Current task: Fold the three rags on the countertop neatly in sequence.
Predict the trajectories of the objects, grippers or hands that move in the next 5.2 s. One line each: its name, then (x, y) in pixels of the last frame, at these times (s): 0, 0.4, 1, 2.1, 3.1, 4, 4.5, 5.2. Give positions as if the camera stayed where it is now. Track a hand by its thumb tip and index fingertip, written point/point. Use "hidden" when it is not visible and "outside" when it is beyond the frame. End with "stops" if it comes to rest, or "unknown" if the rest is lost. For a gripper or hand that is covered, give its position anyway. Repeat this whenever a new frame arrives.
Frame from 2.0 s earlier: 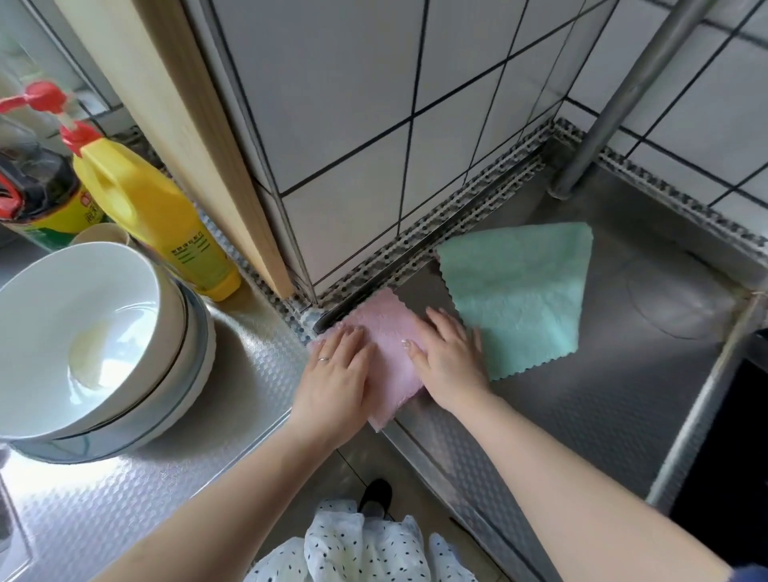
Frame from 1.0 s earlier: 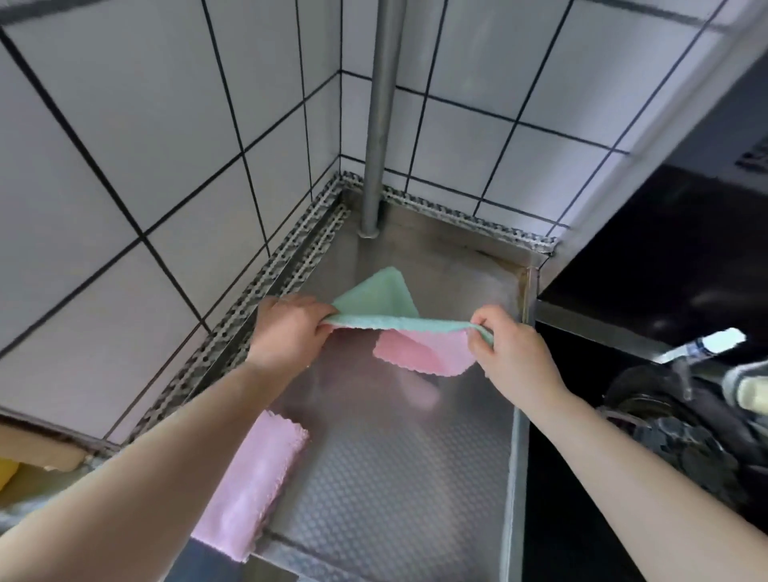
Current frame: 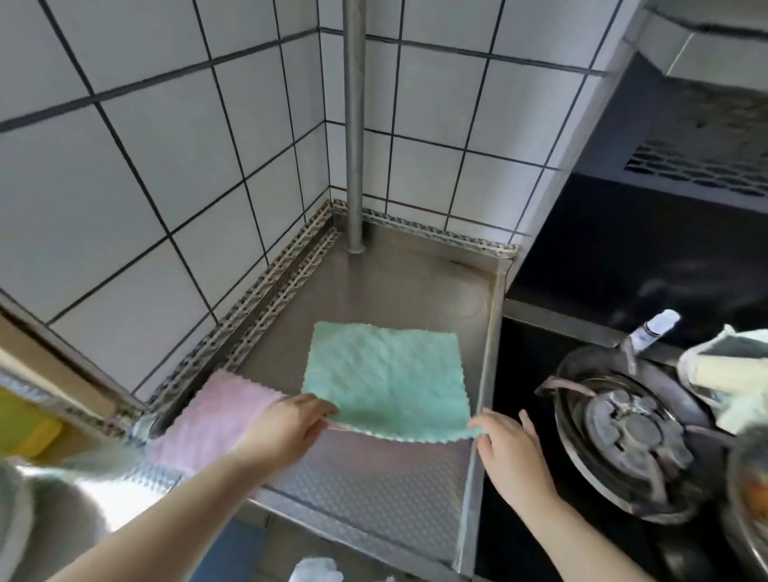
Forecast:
green and pink two-sided rag: (386, 382) (392, 449) (386, 414) (381, 413) (389, 443) (391, 388) stops
left hand: (324, 419)/(337, 404) (313, 470)/(325, 447) (322, 375)/(318, 350) (375, 460)/(370, 439) (333, 453)/(357, 446) (354, 397)/(348, 418) (357, 390)/(372, 368) (367, 378)/(364, 352)
right hand: (483, 441)/(468, 433) (490, 464)/(479, 453) (466, 379)/(458, 378) (416, 423)/(406, 398) (443, 457)/(419, 448) (434, 404)/(435, 405) (436, 393)/(419, 390) (424, 380)/(418, 357)

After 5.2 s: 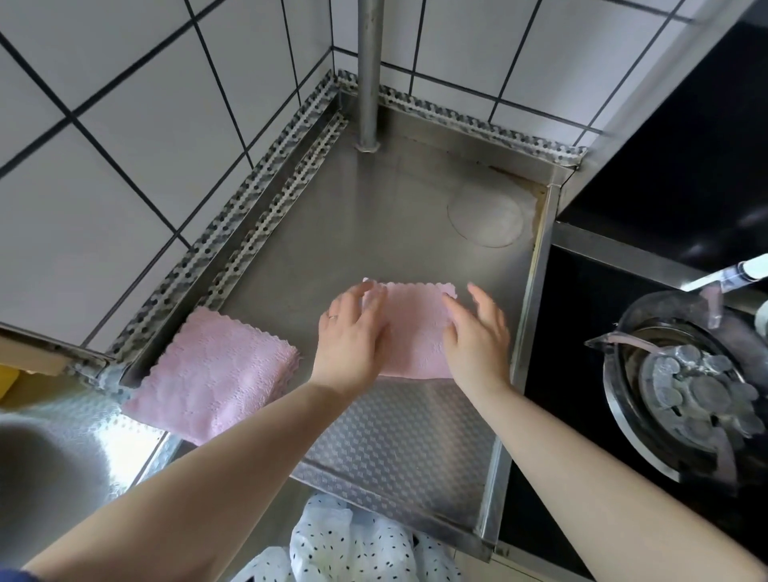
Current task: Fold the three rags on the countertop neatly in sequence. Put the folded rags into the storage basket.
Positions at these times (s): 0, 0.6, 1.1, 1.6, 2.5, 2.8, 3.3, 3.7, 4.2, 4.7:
green and pink two-sided rag: (414, 330) (405, 330) (413, 331) (340, 355) (212, 382) (222, 378) (223, 387) (274, 397) outside outside
left hand: (384, 322)/(380, 288) (403, 337)/(392, 292) (369, 330)/(385, 295) (296, 365)/(299, 322) (151, 410)/(146, 420) (179, 414)/(176, 427) (200, 427)/(207, 427) (222, 434)/(239, 433) outside/(527, 566) outside
right hand: (453, 324)/(446, 296) (414, 335)/(430, 296) (441, 343)/(446, 314) (377, 343)/(373, 321) (246, 341)/(234, 321) (241, 338)/(265, 327) (243, 350)/(263, 354) (313, 370)/(315, 367) outside outside

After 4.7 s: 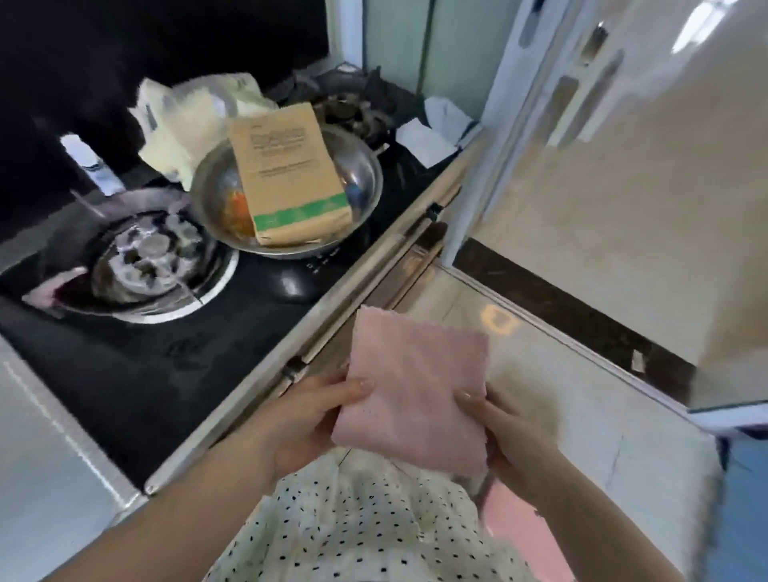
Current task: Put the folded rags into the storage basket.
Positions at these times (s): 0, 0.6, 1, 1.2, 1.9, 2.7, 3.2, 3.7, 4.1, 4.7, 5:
green and pink two-sided rag: (415, 390) (576, 348) (707, 331) outside outside outside hidden hidden hidden hidden outside
left hand: (377, 389)/(383, 375) (551, 321)/(551, 330) (689, 302)/(680, 317) outside/(761, 316) outside outside unknown
right hand: (455, 400)/(445, 375) (604, 375)/(588, 370) (733, 357)/(706, 360) outside outside outside unknown

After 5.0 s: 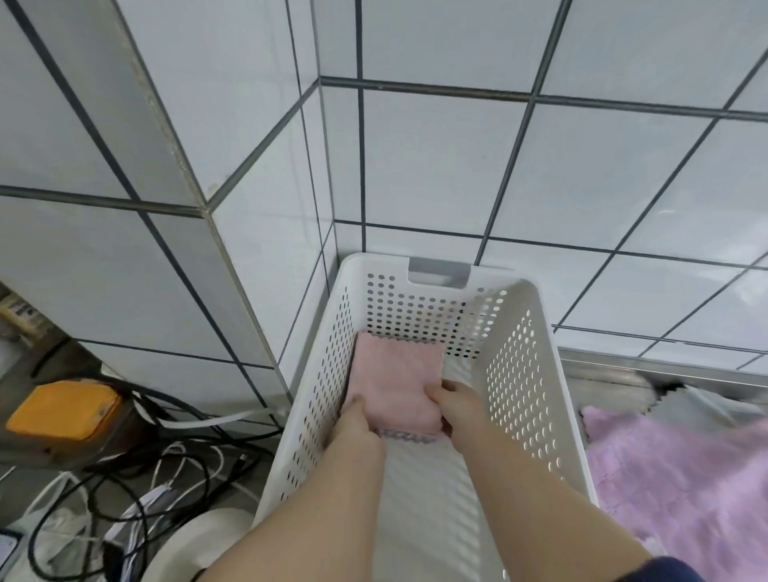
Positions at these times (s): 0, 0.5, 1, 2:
green and pink two-sided rag: (397, 383) (396, 384) (398, 378) (411, 400)
left hand: (364, 391)/(365, 405) (381, 395)/(383, 419) (394, 379)/(392, 350) (409, 340)/(413, 343)
right hand: (424, 392)/(421, 389) (421, 387)/(425, 383) (412, 381)/(423, 343) (432, 352)/(425, 343)

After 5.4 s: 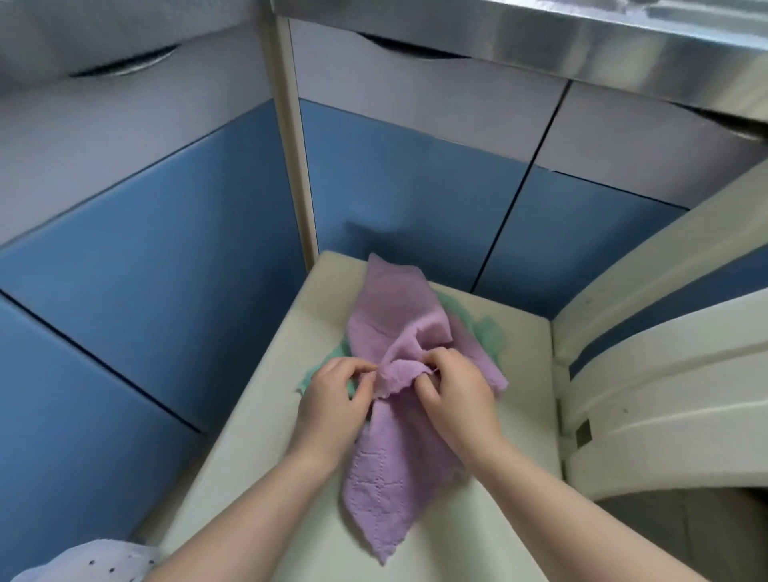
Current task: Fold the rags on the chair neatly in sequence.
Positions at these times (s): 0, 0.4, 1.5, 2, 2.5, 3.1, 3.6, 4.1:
purple and gray two-sided rag: (396, 326) (409, 280) (396, 245) (389, 507) (376, 473) (380, 448) (376, 448) (382, 444)
left hand: (373, 375)/(376, 367) (369, 285)/(380, 281) (188, 162)/(224, 153) outside (255, 465)/(246, 446) (278, 405)/(264, 379) (363, 472)/(364, 421) (334, 468)/(307, 406)
right hand: (421, 372)/(418, 369) (438, 227)/(424, 226) (645, 208)/(618, 170) outside (509, 474)/(502, 494) (485, 427)/(480, 426) (369, 483)/(371, 437) (429, 470)/(453, 416)

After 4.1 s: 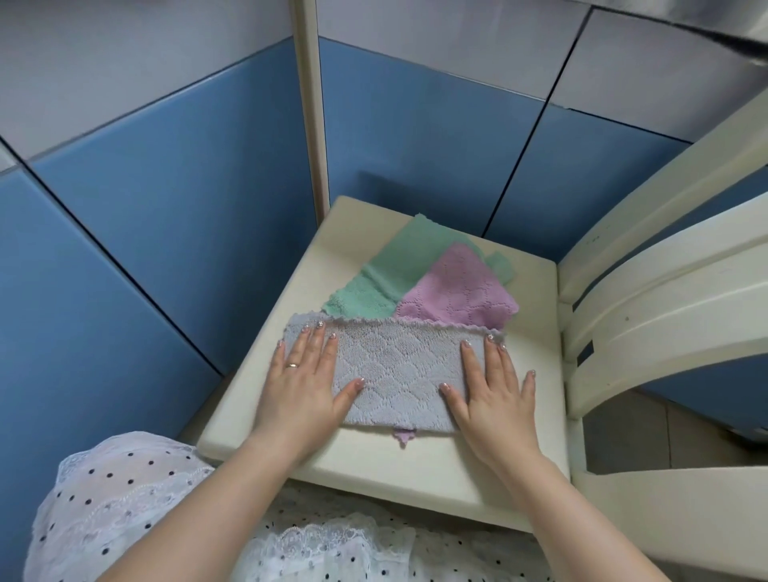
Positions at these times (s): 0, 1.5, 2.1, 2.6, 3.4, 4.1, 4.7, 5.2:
purple and gray two-sided rag: (396, 373) (395, 356) (429, 307) (341, 390) (324, 407) (326, 362) (337, 340) (338, 338)
left hand: (358, 376)/(330, 329) (354, 409)/(366, 412) (373, 297)/(378, 278) (314, 357)/(313, 305) (281, 498)/(308, 414) (269, 362)/(278, 356) (301, 327)/(298, 307) (333, 332)/(337, 291)
right hand: (444, 383)/(465, 340) (400, 298)/(383, 298) (476, 287)/(482, 240) (373, 368)/(392, 308) (376, 500)/(351, 442) (374, 354)/(373, 375) (379, 312)/(387, 333) (344, 330)/(340, 297)

